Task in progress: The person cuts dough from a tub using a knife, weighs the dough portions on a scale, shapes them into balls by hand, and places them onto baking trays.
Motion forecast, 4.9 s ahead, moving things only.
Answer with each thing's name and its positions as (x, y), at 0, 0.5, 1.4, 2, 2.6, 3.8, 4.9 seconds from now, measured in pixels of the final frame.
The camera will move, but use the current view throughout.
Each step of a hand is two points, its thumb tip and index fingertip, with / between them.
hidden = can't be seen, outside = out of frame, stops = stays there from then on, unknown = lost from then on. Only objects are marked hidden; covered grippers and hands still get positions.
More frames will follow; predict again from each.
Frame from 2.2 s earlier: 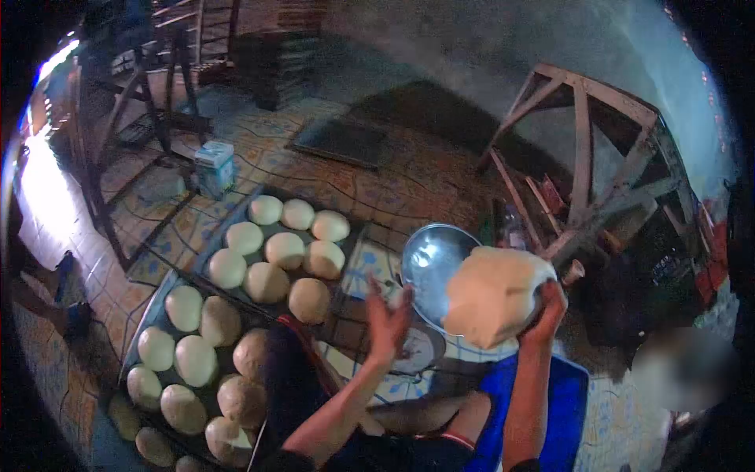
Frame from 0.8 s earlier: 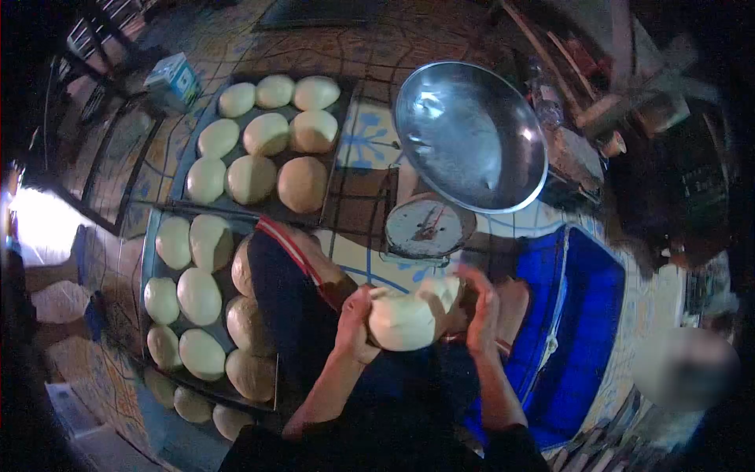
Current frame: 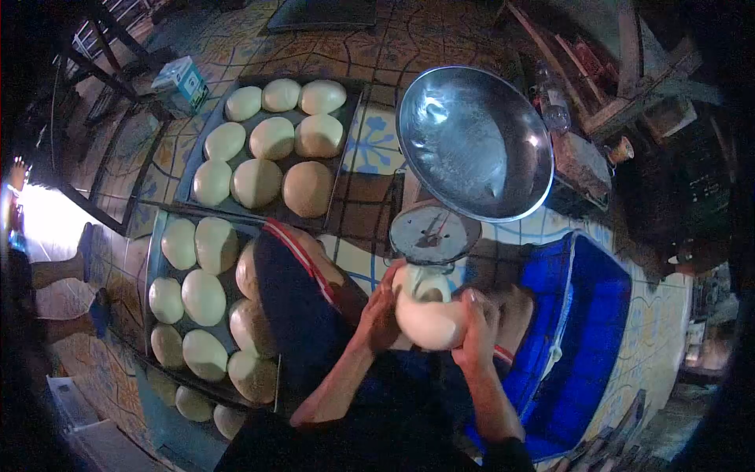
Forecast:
round dough portion: (428, 314) (420, 332) (333, 357) outside hidden hidden hidden
round dough portion: hidden hidden hidden hidden hidden (515, 327) (571, 343)
long dark-handled knife: hidden hidden hidden hidden hidden (626, 361) (606, 346)
left hand: (385, 282)/(404, 263) (391, 299)/(408, 302) (347, 376)/(329, 353) outside (289, 354)/(271, 324) (522, 390)/(534, 387) (604, 360)/(604, 346)
right hand: (467, 300)/(467, 299) (451, 305)/(449, 300) (403, 359)/(407, 297) (190, 448)/(189, 440) (480, 412)/(435, 395) (604, 384)/(603, 386) (595, 373)/(587, 372)

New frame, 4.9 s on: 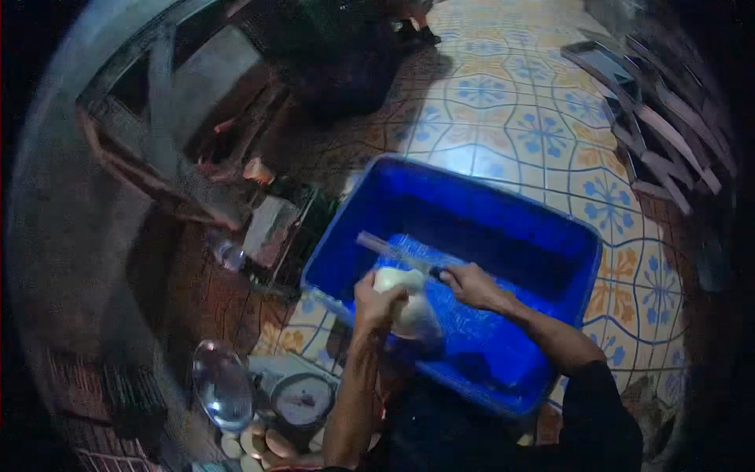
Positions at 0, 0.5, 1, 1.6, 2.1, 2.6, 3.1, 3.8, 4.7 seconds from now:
round dough portion: (403, 301) (330, 342) (275, 356) (210, 381) (227, 395) (227, 395) (227, 395) (203, 395) (325, 454)
long dark-handled knife: (407, 258) (366, 327) (361, 405) (336, 370) (332, 337) (379, 296) hidden hidden hidden
left hand: (403, 288)/(394, 278) (311, 349)/(297, 328) (261, 380)/(234, 347) (194, 394)/(179, 379) (205, 441)/(197, 435) (200, 419)/(196, 412) (229, 418)/(226, 411) (221, 428)/(222, 430) (302, 457)/(312, 456)
right hand: (442, 275)/(446, 277) (401, 365)/(404, 360) (373, 412)/(374, 407) (358, 392)/(367, 398) (359, 372)/(366, 377) (399, 332)/(399, 332) (265, 409)/(251, 404) (180, 374)/(179, 371) (311, 434)/(319, 431)

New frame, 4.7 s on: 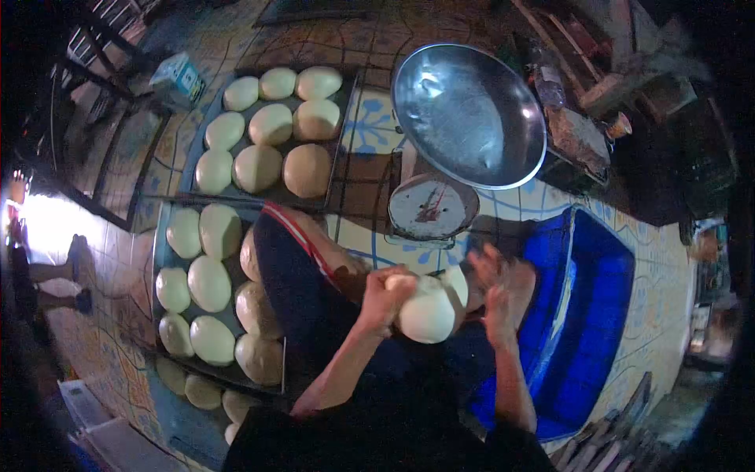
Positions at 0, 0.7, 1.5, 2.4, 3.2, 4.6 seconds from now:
round dough portion: (429, 308) (451, 294) (400, 328) (245, 386) (182, 441) hidden
left hand: (412, 279)/(411, 287) (415, 272)/(420, 265) (378, 306)/(364, 255) (274, 426)/(258, 415) (323, 342)/(319, 337) (559, 309)/(558, 297)
right hand: (473, 290)/(464, 287) (482, 276)/(473, 275) (400, 318)/(400, 308) (253, 347)/(225, 353) (371, 346)/(340, 333) (609, 357)/(609, 354)

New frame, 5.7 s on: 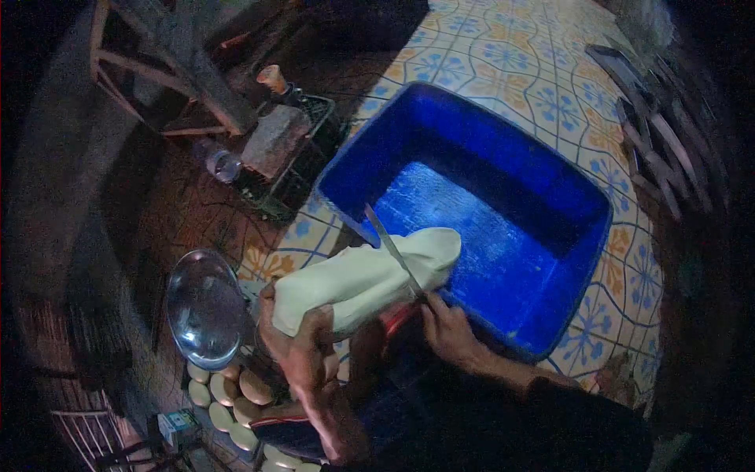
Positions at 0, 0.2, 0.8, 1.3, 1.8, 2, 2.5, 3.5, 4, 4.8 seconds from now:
round dough portion: (342, 287) (328, 295) (166, 332) (197, 325) (207, 317) (207, 318) (200, 327) (214, 318) stops
long dark-handled knife: (400, 261) (391, 271) (317, 305) (359, 237) (383, 225) (236, 287) (190, 389) (415, 179) (446, 174) (197, 397)
small dough scrap: hidden hidden hidden hidden hidden hidden (199, 275) (504, 234) (472, 223) (472, 223)
left hand: (325, 317)/(297, 287) (318, 335)/(278, 291) (181, 354)/(161, 314) (166, 329)/(153, 321) (194, 321)/(180, 309) (189, 321)/(178, 316) (173, 324)/(161, 315) (397, 348)/(377, 317) (213, 359)/(200, 353) (189, 338)/(182, 332)
right hand: (428, 313)/(425, 295) (418, 322)/(414, 310) (372, 321)/(371, 318) (404, 262)/(403, 258) (424, 255)/(421, 254) (307, 301)/(297, 284) (225, 379)/(217, 360) (447, 247)/(447, 198) (465, 211)/(464, 193) (228, 380)/(216, 364)

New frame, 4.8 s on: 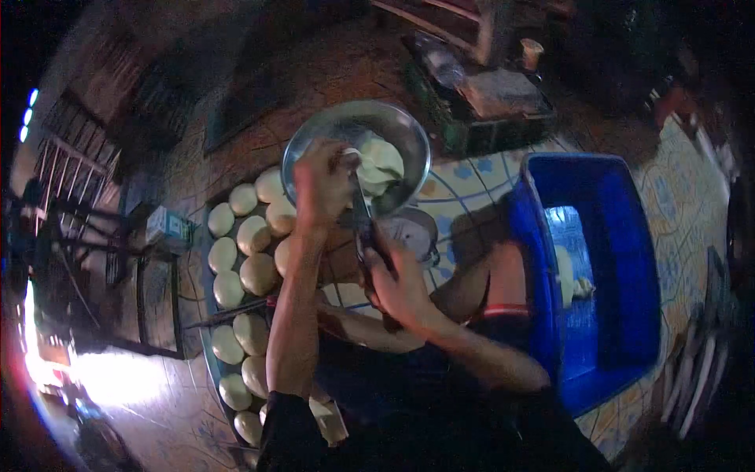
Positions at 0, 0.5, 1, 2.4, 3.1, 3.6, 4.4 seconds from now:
round dough portion: (375, 168) (364, 173) (364, 173) (364, 173) (356, 170) (403, 117) (412, 312)
long dark-handled knife: (363, 224) (460, 214) (594, 274) (574, 272) stops
small dough scrap: (350, 158) (447, 260) hidden hidden hidden hidden hidden
left hand: (348, 161)/(347, 149) (404, 261)/(396, 237) (483, 280)/(475, 267) (410, 342)/(411, 258) (309, 200)/(290, 183) (324, 193)/(308, 190) (364, 295)/(392, 286)
right hand: (364, 236)/(358, 209) (502, 269)/(471, 257) (600, 292)/(610, 281) (457, 278)/(440, 245) (338, 201)/(330, 185) (447, 74)/(426, 70) (437, 296)/(432, 281)

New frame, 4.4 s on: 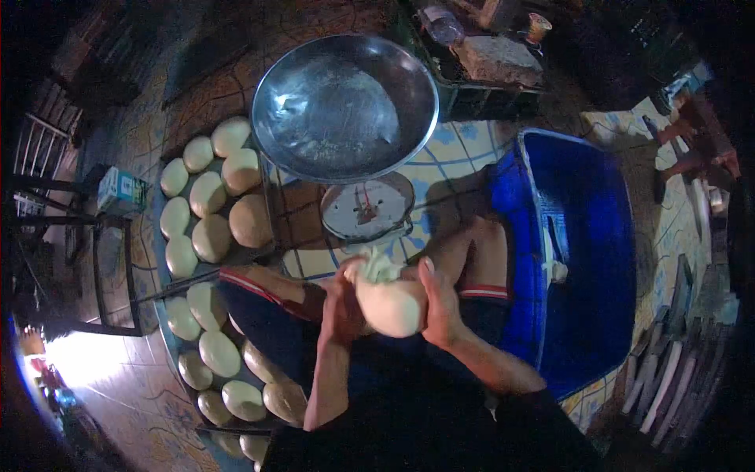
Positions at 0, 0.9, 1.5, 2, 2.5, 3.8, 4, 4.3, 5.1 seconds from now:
round dough portion: (388, 299) (421, 290) (397, 312) (416, 331) (436, 291) outside outside hidden hidden
long dark-handled knife: (554, 250) (554, 250) (554, 250) (554, 250) (554, 250) (554, 250) (554, 250) (554, 250) (629, 252)
left hand: (331, 276)/(362, 263) (337, 271)/(361, 250) (355, 302)/(373, 293) (410, 358)/(379, 284) (418, 321)/(418, 309) outside (300, 412)/(250, 375) (373, 307)/(376, 282) (579, 260)/(581, 241)
right hand: (421, 285)/(413, 263) (421, 286)/(428, 275) (403, 293)/(395, 288) (385, 317)/(364, 284) (461, 331)/(479, 303) (279, 385)/(276, 375) (320, 353)/(307, 344) (576, 314)/(566, 284) (619, 279)/(618, 278)

